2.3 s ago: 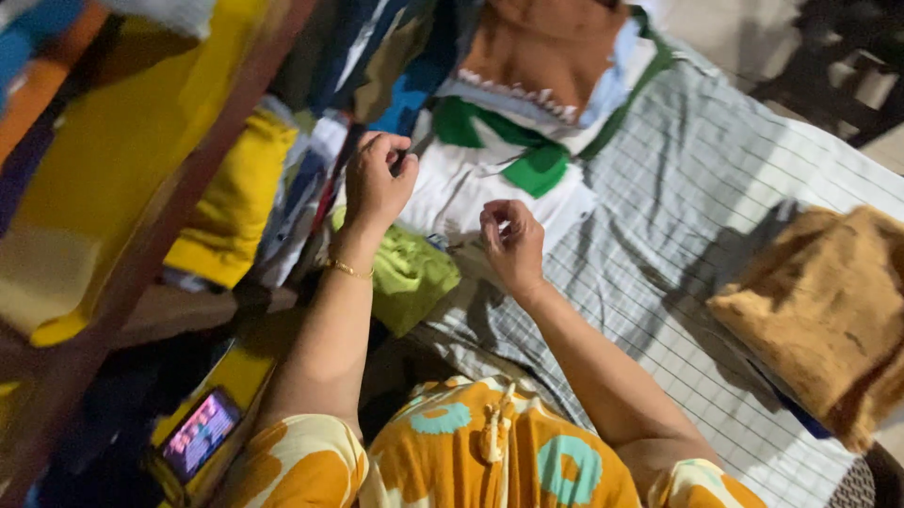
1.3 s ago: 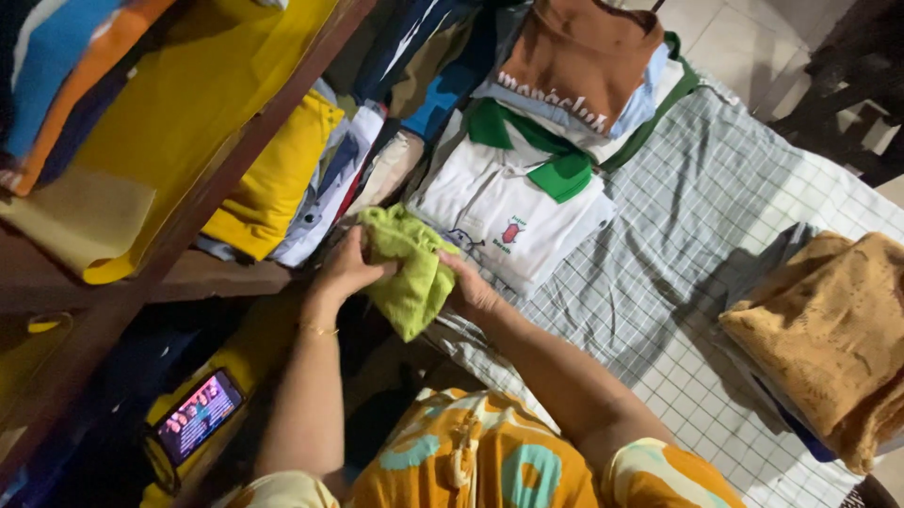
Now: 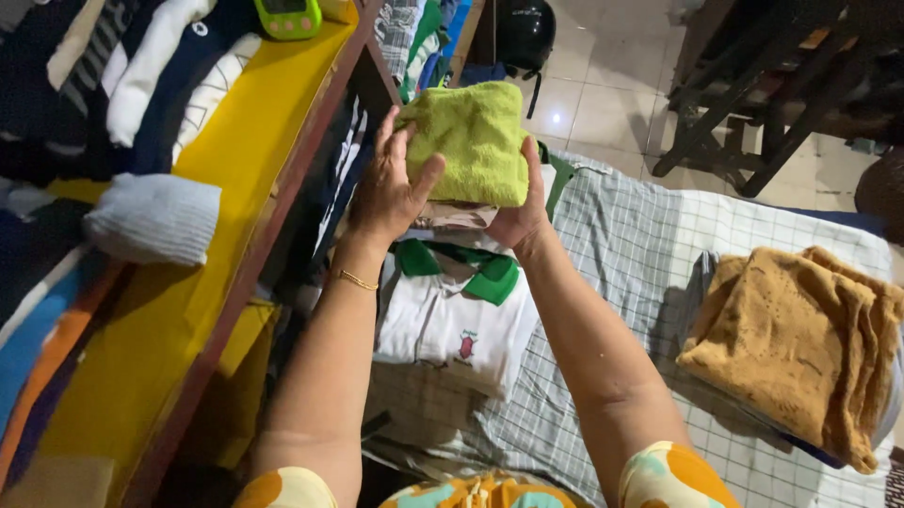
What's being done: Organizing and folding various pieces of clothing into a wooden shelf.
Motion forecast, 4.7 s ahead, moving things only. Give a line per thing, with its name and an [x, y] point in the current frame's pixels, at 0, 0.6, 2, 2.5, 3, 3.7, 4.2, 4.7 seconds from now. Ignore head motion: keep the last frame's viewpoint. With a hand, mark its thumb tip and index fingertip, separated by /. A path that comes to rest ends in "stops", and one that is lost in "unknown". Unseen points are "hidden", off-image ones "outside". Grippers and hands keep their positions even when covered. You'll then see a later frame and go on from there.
lime green folded cloth bundle: [466, 148] [473, 153] [616, 187] [579, 215] [586, 245] stops
orange and grey folded clothes stack: [794, 350] [794, 350] [794, 350] [794, 350] [774, 326] [761, 320] [718, 311] [702, 335]
left hand: [439, 165]/[409, 119] [450, 191]/[442, 139] [489, 241]/[477, 194] [484, 241]/[474, 198] [615, 291]/[606, 251] [703, 306]/[675, 317] [629, 316]/[624, 305] [616, 320]/[593, 324]
right hand: [535, 137]/[470, 134] [567, 155]/[473, 149] [613, 214]/[607, 190] [559, 253]/[575, 244] [797, 302]/[869, 298] [808, 339]/[781, 331] [768, 340]/[751, 307] [745, 349]/[796, 337]

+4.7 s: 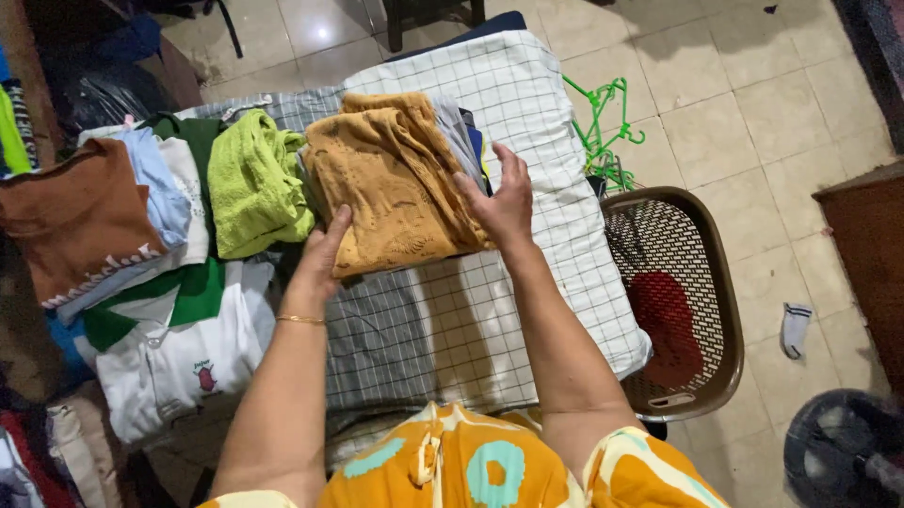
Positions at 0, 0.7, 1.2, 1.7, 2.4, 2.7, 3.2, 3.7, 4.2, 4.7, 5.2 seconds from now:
orange and grey folded clothes stack: [398, 186] [396, 127] [390, 108] [386, 116] [366, 82] [350, 88] [382, 94] [407, 144] [412, 151] [414, 150] [405, 167]
left hand: [344, 209]/[356, 219] [319, 158]/[332, 152] [346, 197]/[368, 197] [350, 158]/[369, 152] [336, 139]/[373, 134] [324, 105]/[391, 97] [339, 116]/[389, 98] [339, 177]/[382, 152] [370, 176]/[401, 168] [375, 188]/[395, 184] [384, 211]/[396, 204]
right hand: [459, 178]/[496, 144] [421, 164]/[405, 144] [405, 165]/[380, 123] [394, 208]/[372, 125] [394, 135]/[412, 103] [378, 149]/[386, 99] [411, 184]/[399, 107] [415, 230]/[423, 158] [418, 244]/[416, 172] [421, 247]/[412, 178] [428, 262]/[411, 200]

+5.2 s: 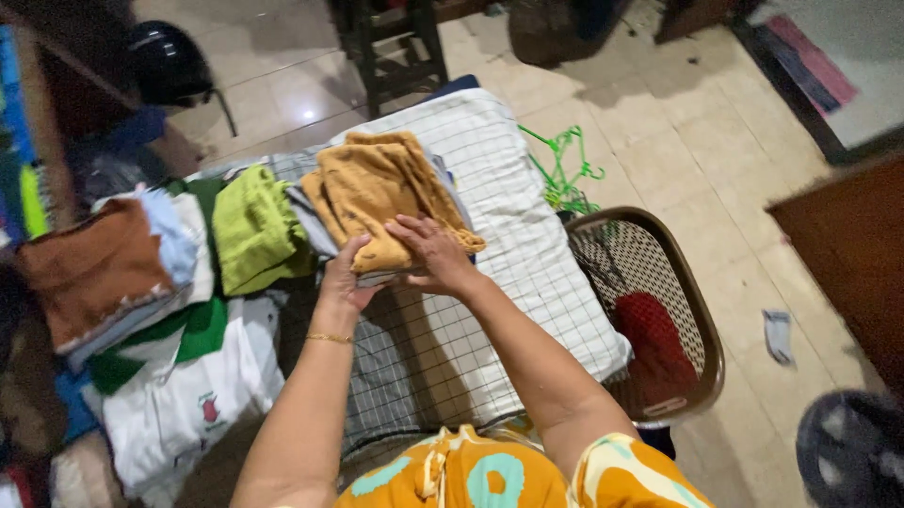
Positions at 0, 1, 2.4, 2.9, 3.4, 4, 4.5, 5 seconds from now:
orange and grey folded clothes stack: [381, 198] [369, 154] [402, 164] [392, 165] [390, 151] [370, 146] [363, 146] [354, 108]
left hand: [364, 237]/[376, 231] [350, 194]/[357, 180] [409, 208]/[393, 217] [399, 208]/[385, 221] [400, 200]/[387, 223] [376, 191]/[364, 215] [366, 192]/[355, 216] [381, 152]/[371, 170]
right hand: [406, 281]/[387, 225] [425, 194]/[426, 151] [466, 143]/[472, 139] [452, 140]/[458, 125] [443, 112]/[444, 100] [419, 113]/[422, 98] [415, 111]/[418, 96] [403, 52]/[393, 36]

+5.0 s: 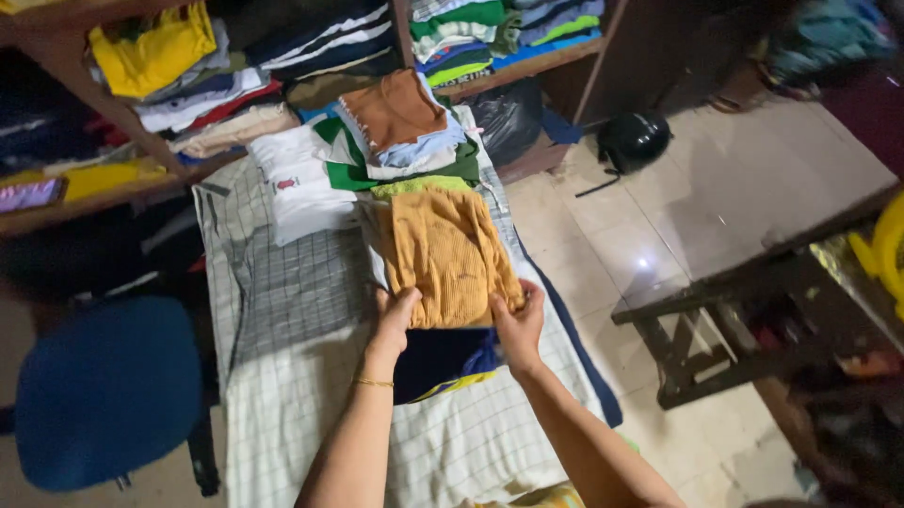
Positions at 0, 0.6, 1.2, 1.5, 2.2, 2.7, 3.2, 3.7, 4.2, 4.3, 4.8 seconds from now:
orange and grey folded clothes stack: [441, 260] [458, 273] [454, 275] [449, 277] [457, 272] [458, 265] [456, 270] [475, 281] [445, 232] [443, 224] [435, 155]
left hand: [416, 293]/[407, 288] [441, 312]/[421, 302] [436, 312]/[425, 300] [427, 313]/[421, 307] [433, 308]/[425, 303] [434, 302]/[429, 299] [435, 306]/[427, 303] [449, 337]/[450, 329] [439, 294]/[422, 276] [432, 294]/[416, 275] [442, 260]/[420, 232]
right hand: [494, 294]/[515, 282] [533, 352]/[545, 323] [504, 326]/[512, 315] [500, 328]/[511, 318] [524, 246]/[500, 261] [492, 272]/[486, 254] [492, 261]/[498, 231] [509, 250]/[488, 226] [481, 180]/[458, 150] [480, 170]/[449, 145] [560, 170]/[509, 129]

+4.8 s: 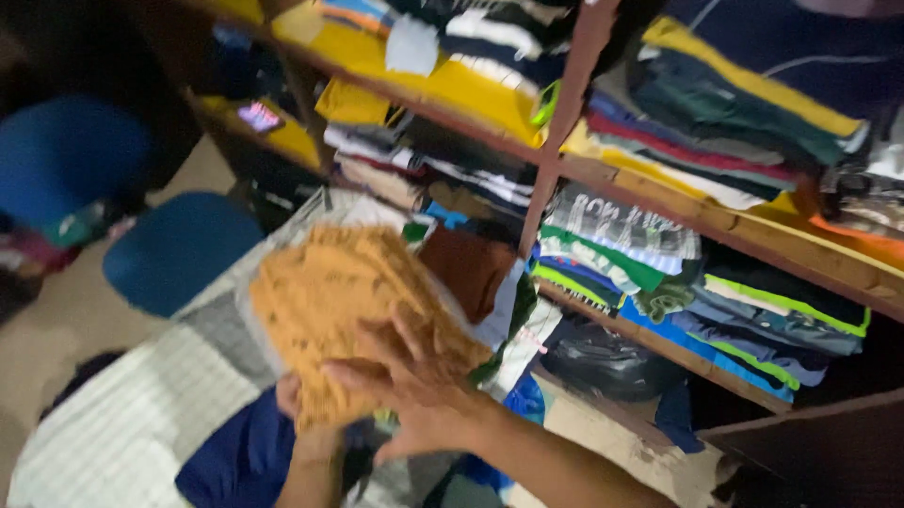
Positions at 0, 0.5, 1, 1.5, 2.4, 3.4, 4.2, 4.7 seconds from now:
orange and grey folded clothes stack: [353, 317] [417, 285] [487, 323] [740, 379] outside [696, 318] [743, 324] [810, 303]
left hand: [293, 398]/[321, 356] [392, 306]/[392, 260] [520, 322]/[515, 260] [712, 282]/[711, 272] [762, 327]/[798, 294] [736, 334]/[762, 310] [714, 343]/[742, 317] [663, 340]/[682, 314]
right hand: [386, 462]/[331, 374] [444, 335]/[439, 290] [570, 353]/[540, 314] [791, 406]/[803, 404] [714, 389]/[737, 387] [750, 261]/[787, 239] [771, 270]/[813, 255] [750, 238]/[794, 220]

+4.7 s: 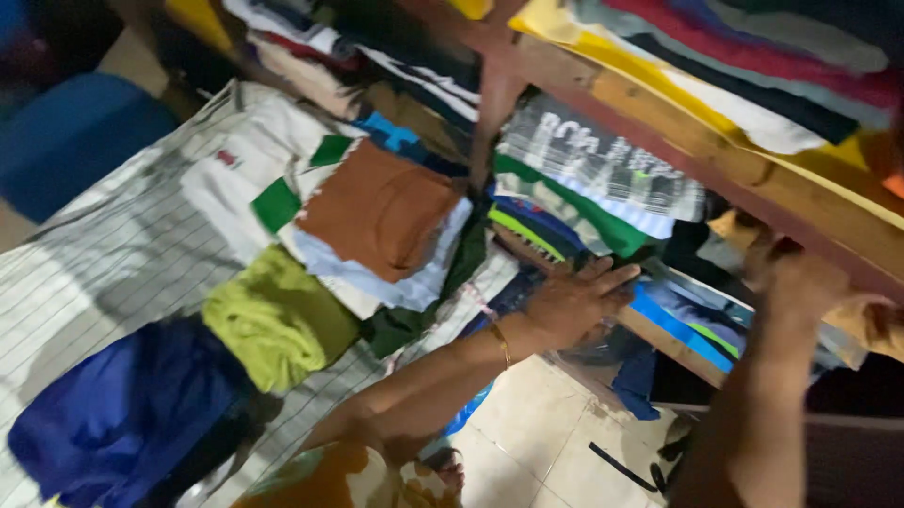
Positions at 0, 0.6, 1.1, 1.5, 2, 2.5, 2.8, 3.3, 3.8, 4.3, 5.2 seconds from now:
orange and grey folded clothes stack: [798, 282] [754, 274] stops
navy blue and white folded clothes stack: [130, 416] [130, 416] [109, 402] [94, 415] [109, 421] outside outside [420, 366] [632, 431] [812, 440] outside
left hand: [597, 332]/[627, 301] [359, 299]/[360, 262] [121, 367]/[132, 322] [123, 374]/[109, 364] [120, 384]/[132, 353] outside outside outside/[409, 499] outside outside/[840, 486] [807, 304]/[880, 259]
right hand: [738, 206]/[812, 182] [371, 233]/[363, 221] [179, 309]/[166, 301] [183, 305]/[176, 296] [192, 307]/[185, 300] [151, 291]/[193, 233] [28, 319]/[119, 227] outside/[450, 436] [655, 506]/[630, 422] [749, 409]/[741, 342] [703, 354]/[726, 330]

